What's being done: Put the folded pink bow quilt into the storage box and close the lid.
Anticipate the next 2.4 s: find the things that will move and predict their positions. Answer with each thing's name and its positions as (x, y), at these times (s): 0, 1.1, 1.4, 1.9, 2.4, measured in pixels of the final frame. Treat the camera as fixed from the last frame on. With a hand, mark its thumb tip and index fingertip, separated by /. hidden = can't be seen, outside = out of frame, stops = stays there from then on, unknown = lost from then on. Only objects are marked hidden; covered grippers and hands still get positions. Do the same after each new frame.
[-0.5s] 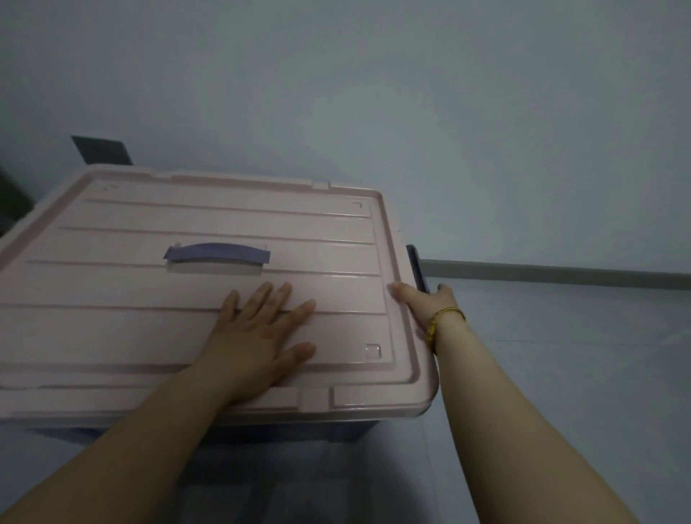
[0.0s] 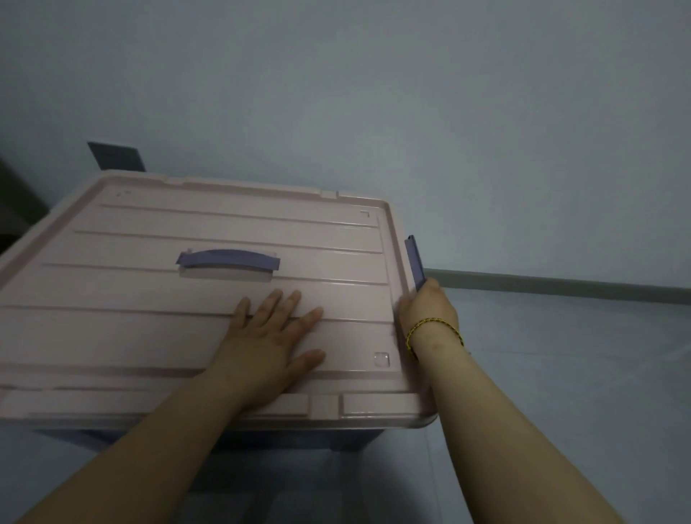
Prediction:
purple side latch of storage box: (418, 272) hidden hidden (336, 251) (336, 251)
left hand: (311, 358)/(324, 293) outside/(17, 281) outside outside (113, 274)/(96, 246)
right hand: (418, 297)/(423, 289) (99, 298)/(136, 258) (97, 296)/(138, 260) (118, 294)/(142, 260) (137, 299)/(154, 258)

